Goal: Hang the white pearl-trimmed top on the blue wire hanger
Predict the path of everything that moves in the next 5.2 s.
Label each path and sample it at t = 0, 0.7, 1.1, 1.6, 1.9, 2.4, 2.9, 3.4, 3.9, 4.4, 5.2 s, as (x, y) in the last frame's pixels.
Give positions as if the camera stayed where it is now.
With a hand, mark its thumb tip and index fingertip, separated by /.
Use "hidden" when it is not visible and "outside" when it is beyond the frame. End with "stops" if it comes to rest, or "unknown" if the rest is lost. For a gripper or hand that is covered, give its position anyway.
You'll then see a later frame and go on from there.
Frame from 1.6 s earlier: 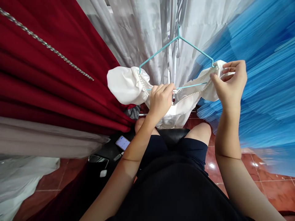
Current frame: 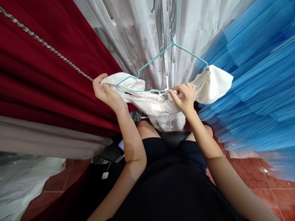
white pearl-trimmed top: (164, 109) (173, 113) (175, 115) (175, 114) (177, 114) (178, 114) (171, 115) (167, 118) (160, 117) (165, 116) (173, 115)
left hand: (103, 82)/(105, 76) (161, 95)/(167, 91) (160, 96)/(168, 92) (157, 95)/(165, 92) (159, 95)/(167, 92) (159, 94)/(167, 91) (163, 95)/(171, 88) (145, 105)/(144, 99) (124, 72)/(119, 69) (142, 76)/(141, 70) (169, 89)/(171, 93)
right hand: (168, 90)/(172, 93) (187, 89)/(183, 85) (208, 75)/(206, 71) (215, 72)/(215, 73) (225, 73)/(227, 74) (224, 94)/(226, 93) (183, 96)/(184, 96) (181, 89)/(184, 91) (185, 89)/(187, 92) (184, 89)/(186, 92) (219, 93)/(217, 90)

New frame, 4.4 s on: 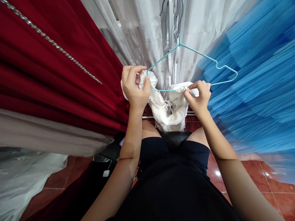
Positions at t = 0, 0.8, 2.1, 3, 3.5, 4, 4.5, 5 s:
white pearl-trimmed top: (168, 115) (175, 115) (175, 111) (169, 112) (164, 109) (174, 112) (177, 112) (180, 112)
left hand: (147, 76)/(146, 70) (172, 88)/(174, 93) (172, 90)/(173, 93) (141, 82)/(142, 72) (117, 83)/(120, 81) (161, 92)/(164, 90) (161, 93)/(167, 91) (162, 92)/(167, 92)
right hand: (187, 89)/(189, 91) (221, 93)/(219, 91) (217, 71)/(218, 70) (174, 89)/(175, 92) (173, 88)/(175, 91) (172, 91)/(171, 92) (210, 71)/(208, 66) (230, 84)/(230, 82)

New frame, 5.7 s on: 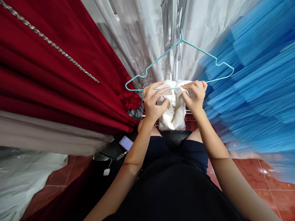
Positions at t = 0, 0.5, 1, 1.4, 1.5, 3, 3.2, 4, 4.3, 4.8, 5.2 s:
white pearl-trimmed top: (173, 112) (162, 118) (163, 118) (169, 117) (169, 117) (172, 113) (172, 113) (166, 109) (176, 112) (179, 113) (182, 113)
left hand: (165, 98)/(168, 92) (125, 90)/(120, 88) (147, 72)/(138, 52) (169, 90)/(176, 92) (168, 90)/(175, 92) (167, 90)/(173, 93) (154, 83)/(155, 77) (125, 90)/(129, 91) (165, 93)/(169, 90) (166, 92)/(170, 91) (167, 93)/(171, 92)
right hand: (181, 89)/(182, 89) (181, 91)/(183, 91) (180, 93)/(181, 94) (183, 93)/(181, 90) (186, 95)/(184, 90) (175, 91)/(175, 92) (176, 90)/(177, 92) (174, 89)/(176, 92) (175, 90)/(176, 92) (210, 73)/(211, 64) (236, 69)/(228, 70)

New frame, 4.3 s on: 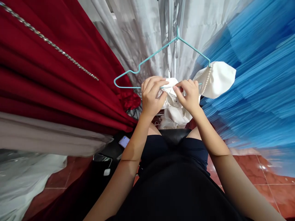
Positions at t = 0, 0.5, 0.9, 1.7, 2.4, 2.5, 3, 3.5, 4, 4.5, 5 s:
white pearl-trimmed top: (175, 109) (179, 110) (182, 111) (175, 111) (161, 114) (159, 113) (165, 115) (172, 114) (177, 107) (174, 110) (170, 112)
left hand: (165, 90)/(168, 88) (165, 90)/(170, 89) (166, 90)/(170, 90) (169, 92)/(173, 87) (117, 79)/(111, 75) (114, 71)/(109, 67) (156, 75)/(157, 69) (168, 88)/(176, 88) (167, 90)/(175, 91) (168, 89)/(175, 90) (161, 87)/(164, 81)
right hand: (174, 87)/(175, 90) (208, 70)/(210, 61) (234, 66)/(226, 67) (184, 90)/(180, 87) (186, 90)/(182, 87) (186, 90)/(183, 88) (184, 91)/(182, 89) (213, 90)/(212, 85) (234, 61)/(236, 52) (185, 78)/(181, 78) (171, 86)/(174, 92)

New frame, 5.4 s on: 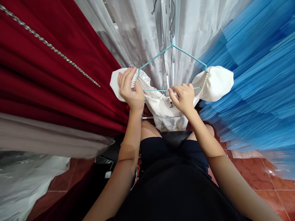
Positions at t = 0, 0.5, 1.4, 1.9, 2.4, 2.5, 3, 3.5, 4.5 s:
white pearl-trimmed top: (166, 110) (162, 107) (172, 110) (176, 110) (180, 110) (180, 111) (171, 111) (160, 119) (167, 116)
left hand: (137, 81)/(136, 68) (109, 84)/(108, 82) (160, 93)/(165, 91) (159, 93)/(166, 90) (160, 94)/(167, 92) (161, 94)/(168, 92) (163, 95)/(168, 91) (129, 100)/(123, 97) (167, 90)/(174, 89)
right hand: (169, 88)/(172, 95) (167, 88)/(171, 95) (174, 87)/(172, 85) (208, 70)/(205, 66) (226, 77)/(227, 73) (219, 86)/(224, 79) (181, 92)/(178, 88) (182, 94)/(178, 87) (184, 95)/(177, 88)

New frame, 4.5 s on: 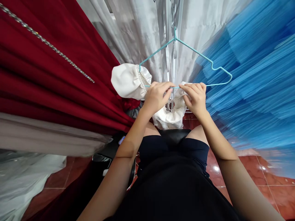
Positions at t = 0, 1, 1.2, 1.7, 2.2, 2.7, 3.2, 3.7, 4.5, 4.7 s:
white pearl-trimmed top: (167, 115) (175, 108) (175, 110) (172, 111) (167, 110) (162, 105) (176, 111) (177, 109) (178, 112) (175, 109)
left hand: (168, 88)/(174, 87) (168, 90)/(176, 89) (169, 90)/(177, 89) (172, 89)/(176, 88) (140, 76)/(129, 62) (107, 78)/(107, 73) (166, 92)/(171, 90) (166, 90)/(171, 88) (168, 90)/(175, 88) (168, 91)/(174, 88)
right hand: (185, 93)/(178, 86) (229, 65)/(236, 34) (211, 66)/(215, 31) (178, 87)/(175, 85) (175, 88)/(174, 90) (175, 88)/(173, 90) (175, 89)/(171, 87) (210, 69)/(207, 64) (202, 95)/(202, 93) (189, 90)/(187, 88)

